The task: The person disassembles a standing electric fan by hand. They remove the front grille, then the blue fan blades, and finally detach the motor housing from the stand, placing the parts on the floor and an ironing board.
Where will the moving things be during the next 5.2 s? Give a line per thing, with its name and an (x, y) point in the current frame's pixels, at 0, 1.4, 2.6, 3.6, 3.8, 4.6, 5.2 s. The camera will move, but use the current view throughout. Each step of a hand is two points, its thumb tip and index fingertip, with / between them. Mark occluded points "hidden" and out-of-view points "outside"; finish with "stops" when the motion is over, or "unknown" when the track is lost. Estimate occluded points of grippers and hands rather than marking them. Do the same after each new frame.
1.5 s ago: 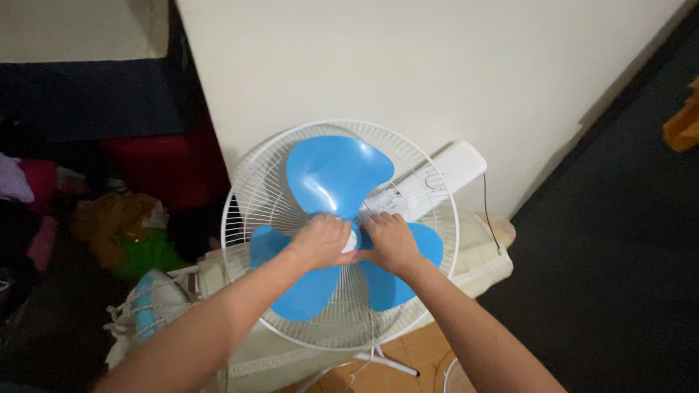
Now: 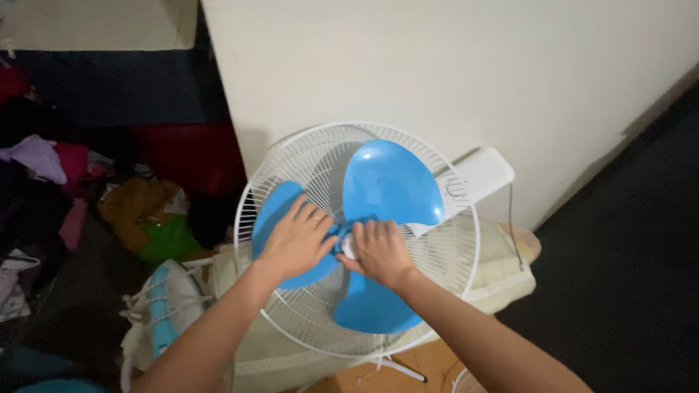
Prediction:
small white blade cap: (351, 245) (358, 247) (349, 236) (343, 245) (347, 243) (353, 236) (347, 230)
left hand: (336, 242)/(327, 219) (363, 255)/(347, 237) (358, 238)/(334, 238) (330, 263)/(319, 227) (332, 257)/(324, 230) (335, 251)/(321, 228) (349, 255)/(330, 247)
right hand: (339, 258)/(367, 239) (370, 255)/(379, 228) (368, 252)/(378, 229) (350, 255)/(358, 231) (348, 255)/(366, 232) (352, 243)/(375, 235) (340, 233)/(368, 225)

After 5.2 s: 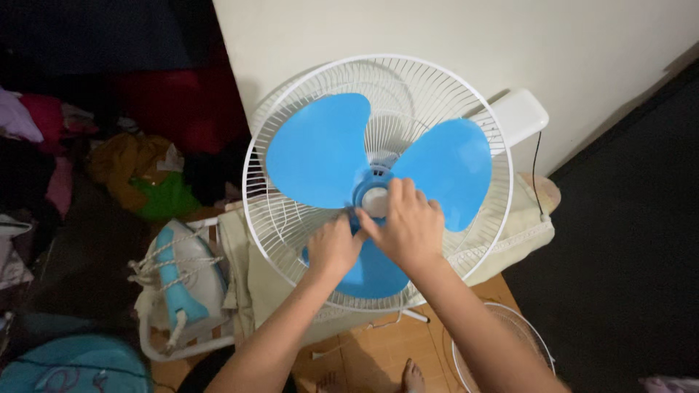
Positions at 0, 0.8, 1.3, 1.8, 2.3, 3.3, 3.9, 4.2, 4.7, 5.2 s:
blue three-blade fan propeller: (375, 199) (377, 200) (379, 201) (376, 201) (372, 201) (369, 200) (372, 202) (371, 202) (374, 212) (379, 217)
small white blade cap: (376, 202) (378, 205) (382, 204) (350, 374) stops
left hand: (372, 226)/(350, 218) (354, 234)/(350, 224) (353, 230)/(349, 228) (367, 227)/(367, 225) (375, 278)/(364, 267) (373, 209)/(349, 187) (372, 207)/(351, 185) (369, 209)/(353, 186) (373, 217)/(358, 198) (342, 187)/(353, 169)
right hand: (368, 206)/(397, 196) (392, 222)/(395, 202) (395, 225)/(402, 207) (381, 236)/(385, 207) (405, 280)/(408, 274) (387, 197)/(397, 199) (371, 209)/(394, 199) (369, 205)/(393, 195) (381, 211)/(398, 202) (382, 219)/(402, 211)

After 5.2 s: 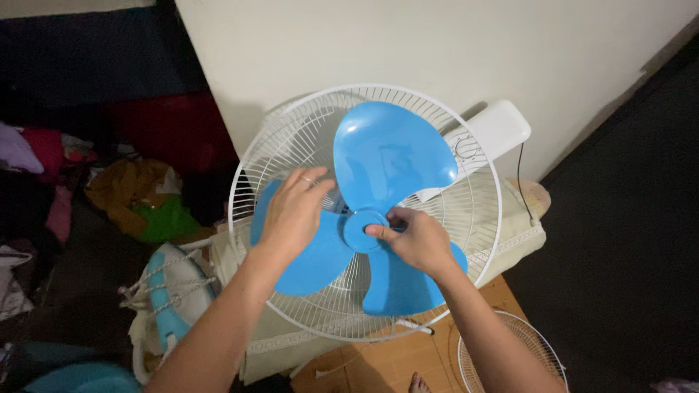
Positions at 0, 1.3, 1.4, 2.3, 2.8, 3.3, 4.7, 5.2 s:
blue three-blade fan propeller: (366, 230) (376, 229) (377, 226) (507, 279) (601, 375) (511, 362) (465, 333) (465, 333)
small white blade cap: outside outside outside outside outside outside outside (397, 380)
left hand: (324, 202)/(334, 184) (369, 207)/(386, 188) (373, 205)/(389, 187) (377, 234)/(398, 193) (551, 354)/(520, 299) (471, 320)/(470, 317) (446, 322)/(445, 325) (443, 318)/(440, 322)
right hand: (367, 232)/(389, 224) (342, 241)/(396, 206) (345, 234)/(394, 205) (527, 291)/(501, 259) outside/(643, 344) outside (470, 376)/(478, 372) outside

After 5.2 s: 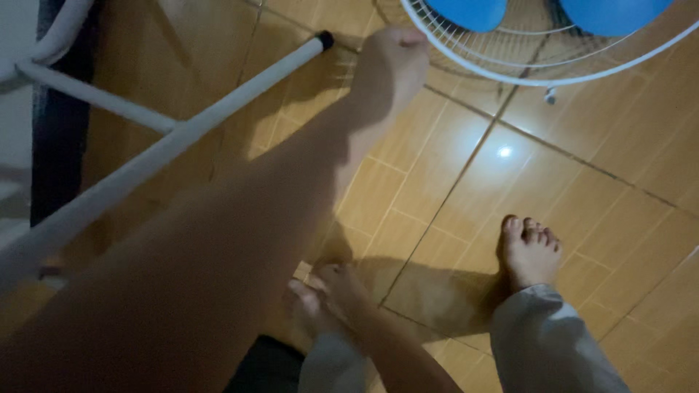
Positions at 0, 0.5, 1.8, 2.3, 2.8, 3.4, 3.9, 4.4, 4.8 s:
small white blade cap: (399, 225) (474, 148) (536, 270) stops
left hand: (424, 40)/(426, 50) (472, 55)/(472, 51) unknown
right hand: (509, 227)/(520, 226) (456, 159)/(484, 135) unknown

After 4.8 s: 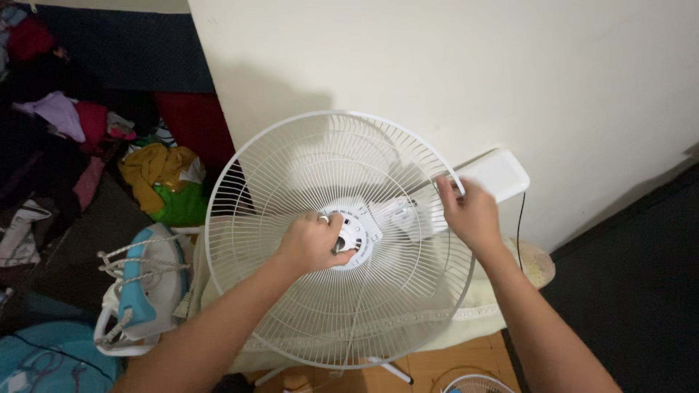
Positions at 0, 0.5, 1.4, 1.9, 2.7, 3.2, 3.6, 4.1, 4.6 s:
left hand: (351, 253)/(330, 227) (351, 239)/(319, 242) (337, 256)/(321, 233) (338, 253)/(336, 231) (349, 248)/(314, 246) (335, 260)/(339, 236) (350, 254)/(324, 241) (345, 261)/(332, 227) (338, 262)/(328, 236)
right hand: (438, 182)/(446, 187) (444, 185)/(436, 207) stops

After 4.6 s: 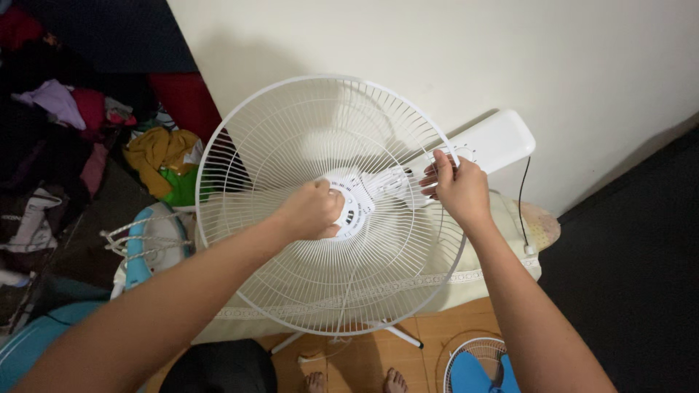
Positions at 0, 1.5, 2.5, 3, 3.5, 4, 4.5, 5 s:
white grille lock nut: (333, 211) (333, 213) (331, 212) (329, 219) (329, 215) (329, 221) (330, 217) (312, 224)
left hand: (334, 232)/(323, 207) (331, 231)/(331, 215) (336, 230)/(325, 207) (340, 220)/(309, 223) (336, 232)/(317, 209) (338, 249)/(310, 214) (339, 219)/(321, 214) (297, 218)/(322, 233)
right hand: (436, 153)/(431, 173) (435, 157)/(429, 175) (432, 158)/(426, 179) (430, 159)/(424, 178) (429, 159)/(424, 179) (430, 159)/(423, 179) (428, 161)/(423, 181) (424, 165)/(420, 185)

